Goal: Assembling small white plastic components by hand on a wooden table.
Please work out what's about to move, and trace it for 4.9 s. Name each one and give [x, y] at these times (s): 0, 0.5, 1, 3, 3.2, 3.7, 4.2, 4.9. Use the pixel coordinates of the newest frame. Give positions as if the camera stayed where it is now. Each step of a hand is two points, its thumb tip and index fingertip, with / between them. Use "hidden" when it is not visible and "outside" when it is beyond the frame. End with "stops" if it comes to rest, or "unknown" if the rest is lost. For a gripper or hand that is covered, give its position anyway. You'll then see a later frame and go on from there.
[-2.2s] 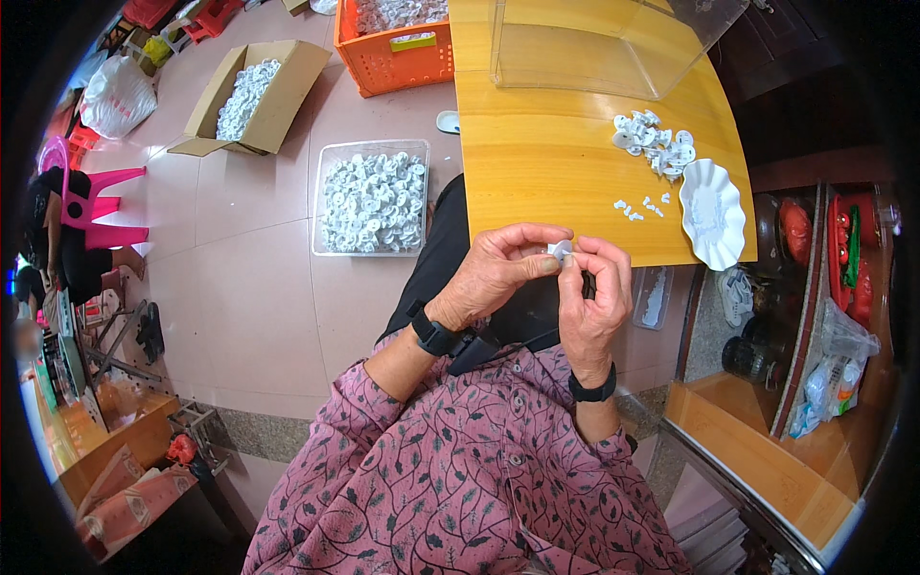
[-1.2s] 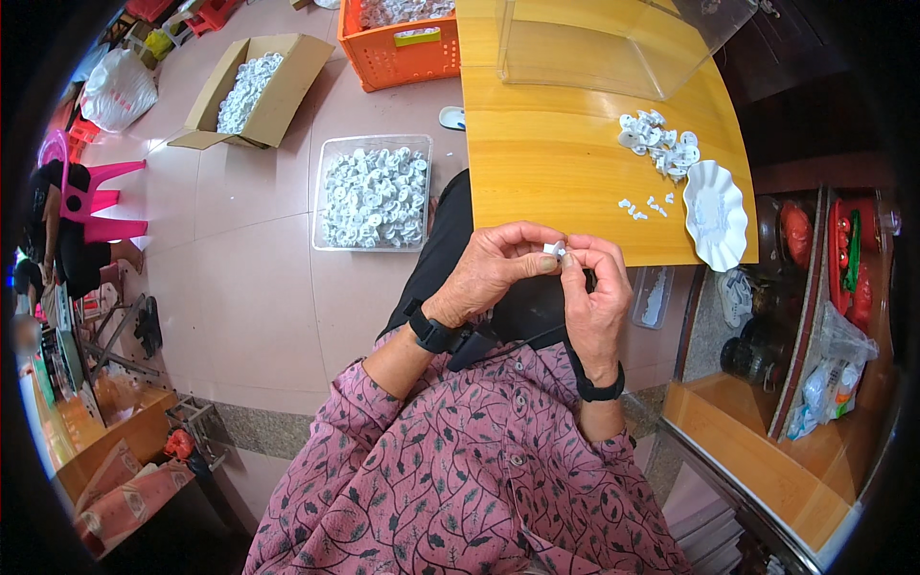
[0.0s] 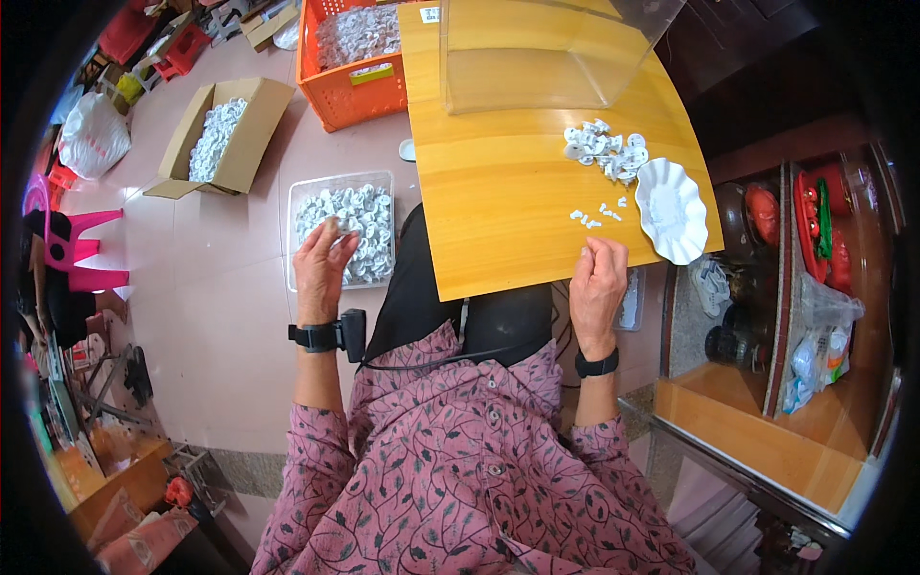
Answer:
white round plastic part: hidden hidden [571, 151] [518, 250] [517, 256] [530, 257] [524, 265] [523, 265]
small white plastic pin: hidden [577, 236] [575, 244] hidden [545, 267] stops
left hand: [330, 226]/[335, 219] [354, 195]/[355, 192] [559, 163]/[553, 150] [504, 243]/[516, 232] [504, 249]/[515, 238] [516, 266]/[528, 244] [515, 271]/[524, 255] [513, 272]/[519, 255]
right hand: [585, 252]/[588, 240] [583, 256]/[586, 238] [578, 264]/[580, 246] [560, 278]/[565, 277] [548, 270]/[552, 269] [541, 268]/[543, 266] stops

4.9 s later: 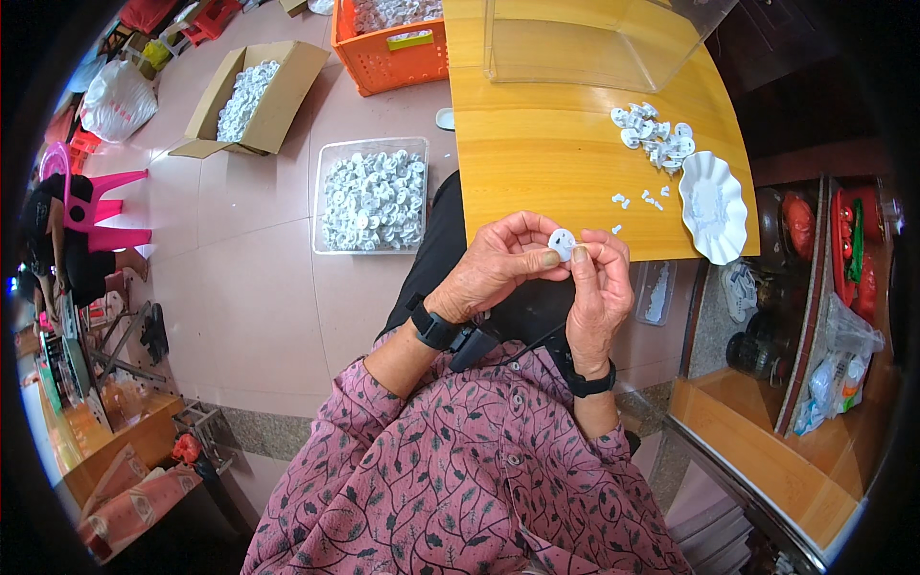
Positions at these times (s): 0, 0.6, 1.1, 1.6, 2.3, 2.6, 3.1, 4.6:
left hand: [551, 251]/[559, 234] [552, 257]/[556, 235] [549, 255]/[552, 235] [551, 261]/[554, 238] [546, 254]/[553, 235] [545, 256]/[552, 236] [545, 255]/[552, 237] [373, 191]/[376, 180]
right hand: [576, 253]/[580, 250] [573, 254]/[579, 253] [570, 257]/[576, 252] [569, 259]/[576, 253] [568, 259]/[574, 254] [568, 258]/[574, 253] [567, 258]/[574, 257] [609, 253]/[612, 247]

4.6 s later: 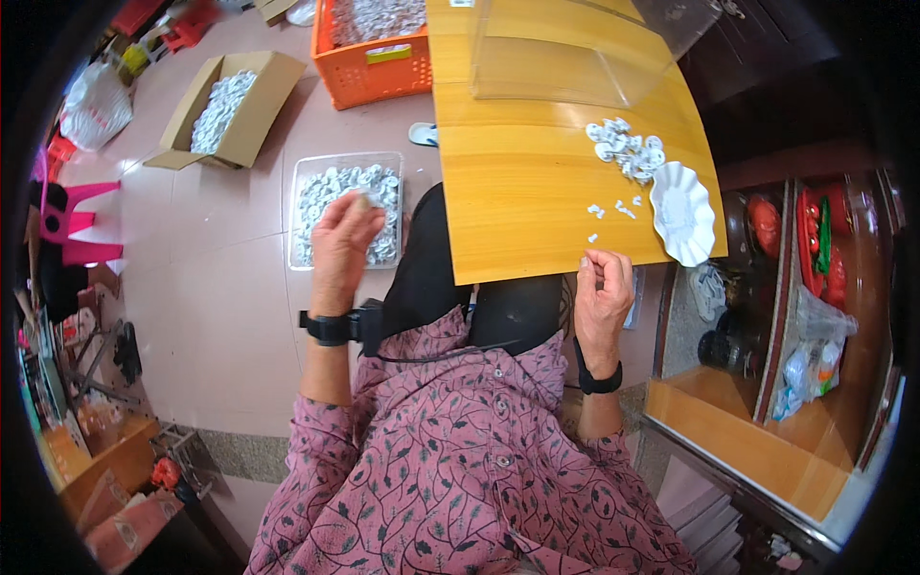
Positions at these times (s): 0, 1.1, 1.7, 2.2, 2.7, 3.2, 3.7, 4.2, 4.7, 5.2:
white round plastic part: hidden hidden hidden [574, 188] [581, 196] [589, 207] [557, 238] [540, 247] [540, 250] [543, 256]
handful of white round plastic parts: hidden [641, 149] [599, 172] [562, 179] [547, 169] stops
small white plastic pin: [592, 237] hidden hidden hidden hidden hidden hidden [567, 263] [555, 259] hidden
left hand: [358, 204]/[360, 194] [631, 174]/[636, 137] [583, 176]/[587, 162] [540, 201]/[559, 169] [565, 209]/[584, 190] [586, 232]/[600, 193] [561, 264]/[567, 220] [550, 271]/[549, 233] [536, 257]/[546, 227] [538, 271]/[542, 226]
right hand: [587, 261]/[590, 255] [567, 278]/[587, 253] [587, 272]/[588, 262] [589, 272]/[589, 263] [588, 271]/[588, 263] [587, 274]/[590, 266] [579, 272]/[583, 268] [573, 268]/[575, 264] [562, 265]/[565, 262] [560, 260]/[560, 258]

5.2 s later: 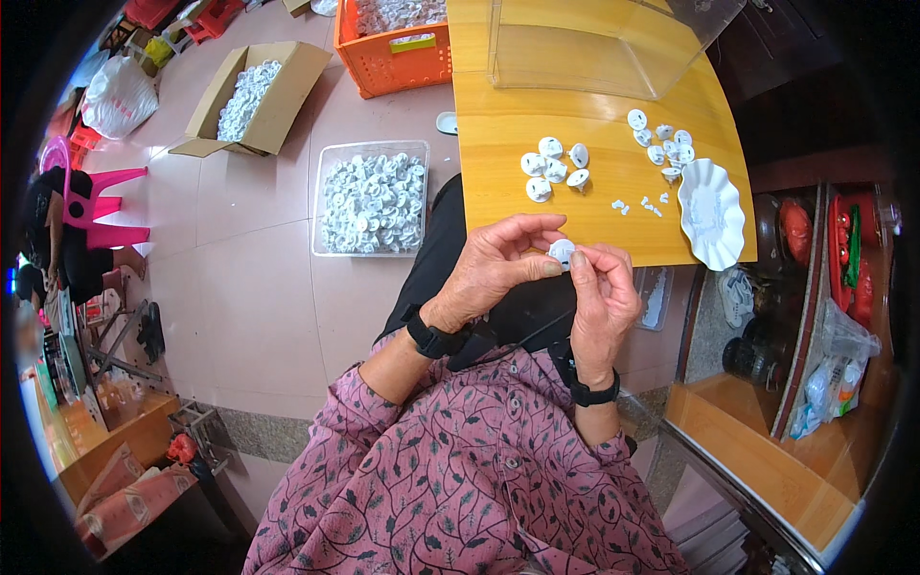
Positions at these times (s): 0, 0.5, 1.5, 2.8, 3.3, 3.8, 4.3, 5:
left hand: [554, 267]/[561, 220] [556, 270]/[560, 220] [556, 280]/[561, 234] [550, 271]/[553, 234] [551, 275]/[553, 238] [544, 271]/[546, 235] [366, 191]/[365, 182] [476, 189]/[471, 175]
right hand: [578, 256]/[578, 254] [575, 256]/[577, 258] [569, 262]/[575, 261] [565, 261]/[572, 260] [564, 266]/[568, 265] [558, 265]/[563, 262] [599, 255]/[602, 248] [606, 241]/[602, 229]

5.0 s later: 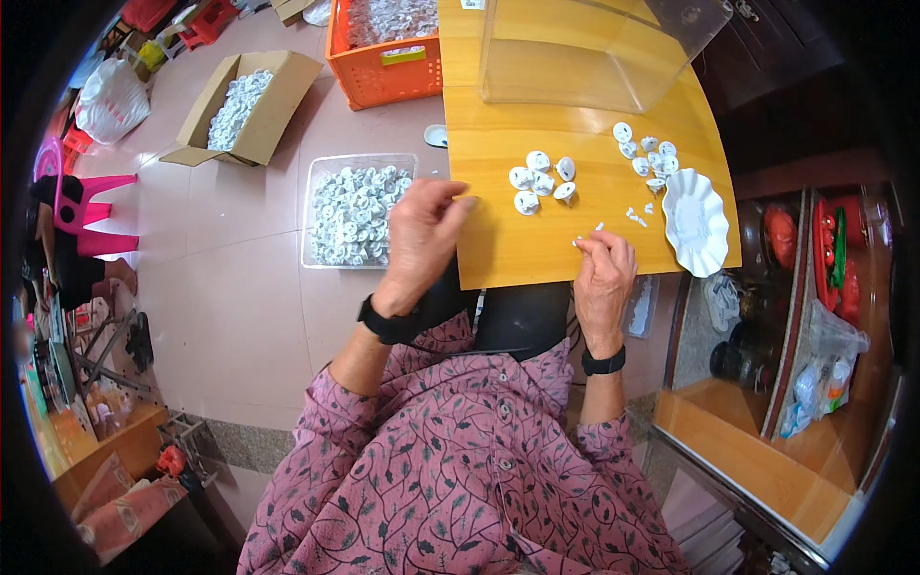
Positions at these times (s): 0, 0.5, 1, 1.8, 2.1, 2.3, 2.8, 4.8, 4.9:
white round plastic part: [526, 201] [531, 204] [539, 230] [528, 247] [533, 256] stops
small white plastic pin: hidden [579, 250] [580, 265] [572, 268] [554, 266] [547, 266] [547, 260] [539, 258] [539, 258]
left hand: [465, 202]/[460, 189] [529, 215]/[534, 190] [537, 234]/[539, 217] [510, 242]/[531, 231] [513, 248]/[535, 238] [516, 250]/[535, 239] stops
right hand: [592, 251]/[588, 240] [587, 265]/[589, 249] [593, 282]/[588, 265] [577, 269]/[579, 264] [564, 269]/[561, 261] [558, 268]/[561, 254] [554, 264]/[568, 244] [546, 261]/[548, 264] [544, 261]/[548, 266]

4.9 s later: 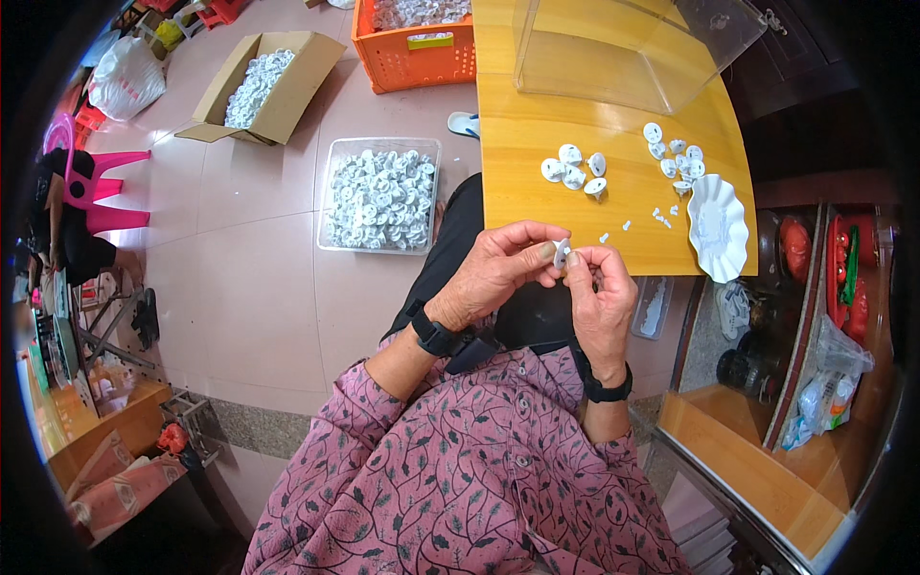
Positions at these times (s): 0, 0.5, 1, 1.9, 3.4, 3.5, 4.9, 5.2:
white round plastic part: [552, 170] [552, 170] [552, 170] [556, 171] [563, 248] stops
small white plastic pin: [604, 237] [604, 237] [604, 237] [596, 254] [576, 250] stops
left hand: [547, 248]/[563, 235] [546, 250]/[563, 237] [385, 181]/[390, 177] [556, 179]/[559, 156] [542, 241]/[562, 232] [544, 242]/[563, 233] [551, 250]/[564, 238] [550, 249]/[563, 238]
right hand: [573, 255]/[576, 260] [572, 259]/[573, 261] [608, 260]/[613, 241] [585, 284]/[593, 261] [580, 251]/[580, 253] stops

